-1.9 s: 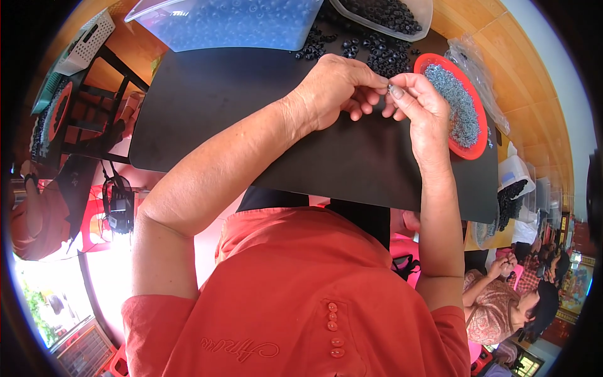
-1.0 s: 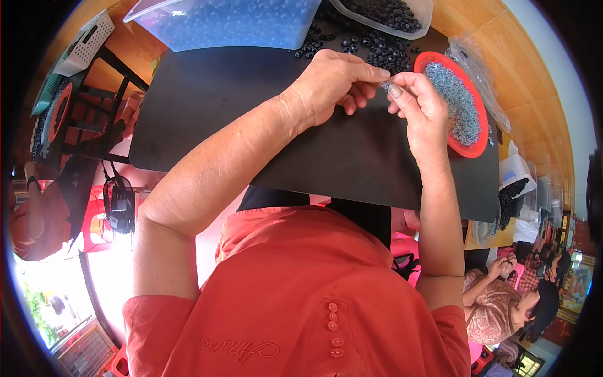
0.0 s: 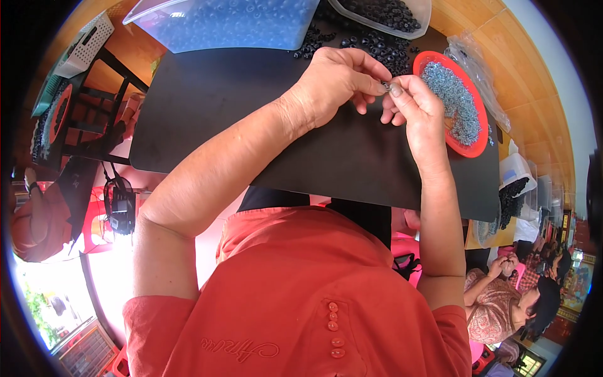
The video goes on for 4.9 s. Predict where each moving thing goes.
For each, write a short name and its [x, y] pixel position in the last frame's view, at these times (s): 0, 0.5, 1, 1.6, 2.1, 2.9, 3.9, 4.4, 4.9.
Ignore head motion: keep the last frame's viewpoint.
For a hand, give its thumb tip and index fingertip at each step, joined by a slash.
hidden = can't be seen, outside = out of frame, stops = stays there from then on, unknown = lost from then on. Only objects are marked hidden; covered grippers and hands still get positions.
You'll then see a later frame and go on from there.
left hand: [383, 85]/[384, 80] [382, 88]/[379, 83] [382, 93]/[381, 80] [381, 81]/[380, 80] [373, 78]/[379, 80] [376, 87]/[373, 79] [373, 95]/[373, 87] [378, 94]/[375, 93] [378, 98]/[374, 100]

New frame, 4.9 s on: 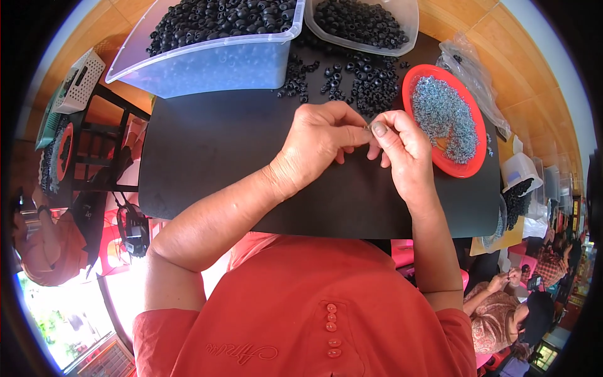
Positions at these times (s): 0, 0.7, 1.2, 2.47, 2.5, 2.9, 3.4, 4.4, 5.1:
left hand: [365, 132]/[362, 132] [359, 110]/[361, 135] [366, 116]/[363, 123] [364, 129]/[363, 129] [364, 130]/[363, 129] [369, 128]/[364, 123] [374, 132]/[366, 125] [363, 121]/[368, 132] [368, 123]/[365, 131]
right hand: [376, 125]/[371, 126] [375, 129]/[375, 124] [371, 132]/[377, 128] [377, 126]/[376, 127] [377, 127]/[376, 127] [380, 123]/[376, 125] [379, 122]/[375, 126] [383, 120]/[377, 125] [382, 122]/[377, 113]

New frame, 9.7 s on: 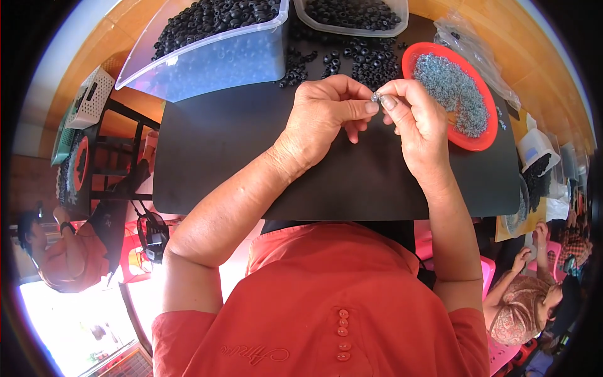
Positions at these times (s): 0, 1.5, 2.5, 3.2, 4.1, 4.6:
small tangled cluster of silver metal springs: [375, 98] [383, 106] [380, 106] [387, 110] [387, 95] [375, 111]
left hand: [375, 103]/[371, 102] [361, 101]/[364, 93] [384, 119]/[376, 111] [351, 102]/[351, 94] [351, 95]/[352, 93] [345, 88]/[349, 90]
right hand: [387, 95]/[383, 92] [390, 94]/[384, 98] [386, 96]/[382, 96] [404, 89]/[402, 81] [394, 100]/[392, 96] [390, 101]/[386, 97]

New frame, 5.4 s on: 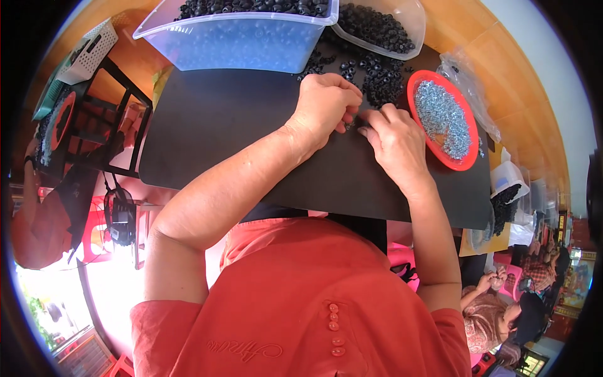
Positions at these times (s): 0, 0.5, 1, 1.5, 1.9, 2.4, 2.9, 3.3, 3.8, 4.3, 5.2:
small tangled cluster of silver metal springs: [356, 124] [356, 121] [388, 160] [381, 159] [376, 158] [365, 163] [345, 164] [342, 166] [356, 159] [350, 145] [352, 152]
left hand: [358, 100]/[360, 100] [347, 88]/[348, 88] [363, 96]/[361, 100] [370, 130]/[368, 129] [364, 161]/[364, 151] [343, 156]/[348, 148] [340, 155]/[345, 143] [330, 156]/[335, 145] [345, 149]/[346, 151] [343, 146]/[346, 149] [343, 147]/[341, 146]
right hand: [371, 129]/[371, 115] [362, 120]/[363, 113] [388, 111]/[391, 107] [390, 162]/[393, 157] [383, 162]/[386, 155] [367, 166]/[372, 159] [363, 160]/[362, 152] [350, 166]/[350, 157] [358, 159]/[360, 150] [358, 152]/[360, 147] [353, 156]/[355, 146]

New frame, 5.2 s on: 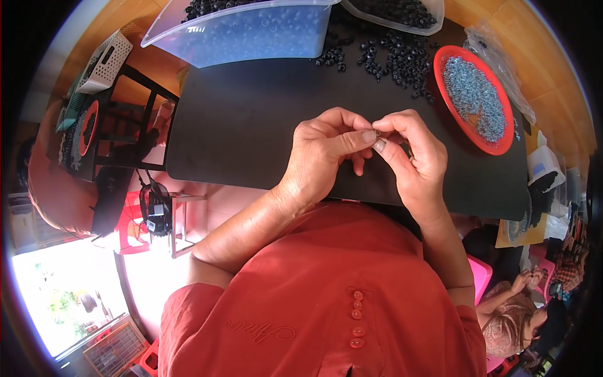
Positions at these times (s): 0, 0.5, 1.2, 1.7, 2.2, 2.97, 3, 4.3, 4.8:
small tangled cluster of silver metal springs: [378, 134] hidden hidden hidden hidden [366, 126] [365, 124] [358, 125] [365, 125]
left hand: [369, 129]/[367, 128] [345, 121]/[352, 124] [340, 114]/[344, 123] [338, 110]/[345, 116] [351, 121]/[363, 135] [362, 132]/[359, 123] [361, 131]/[359, 121] [348, 125]/[352, 123] [364, 129]/[373, 129]
right hand: [381, 138]/[382, 128] [363, 134]/[372, 130] [350, 136]/[361, 137] [352, 140]/[367, 141] [366, 132]/[382, 135] [365, 134]/[380, 135] [367, 134]/[381, 135] [368, 129]/[375, 131] [369, 128]/[378, 134]

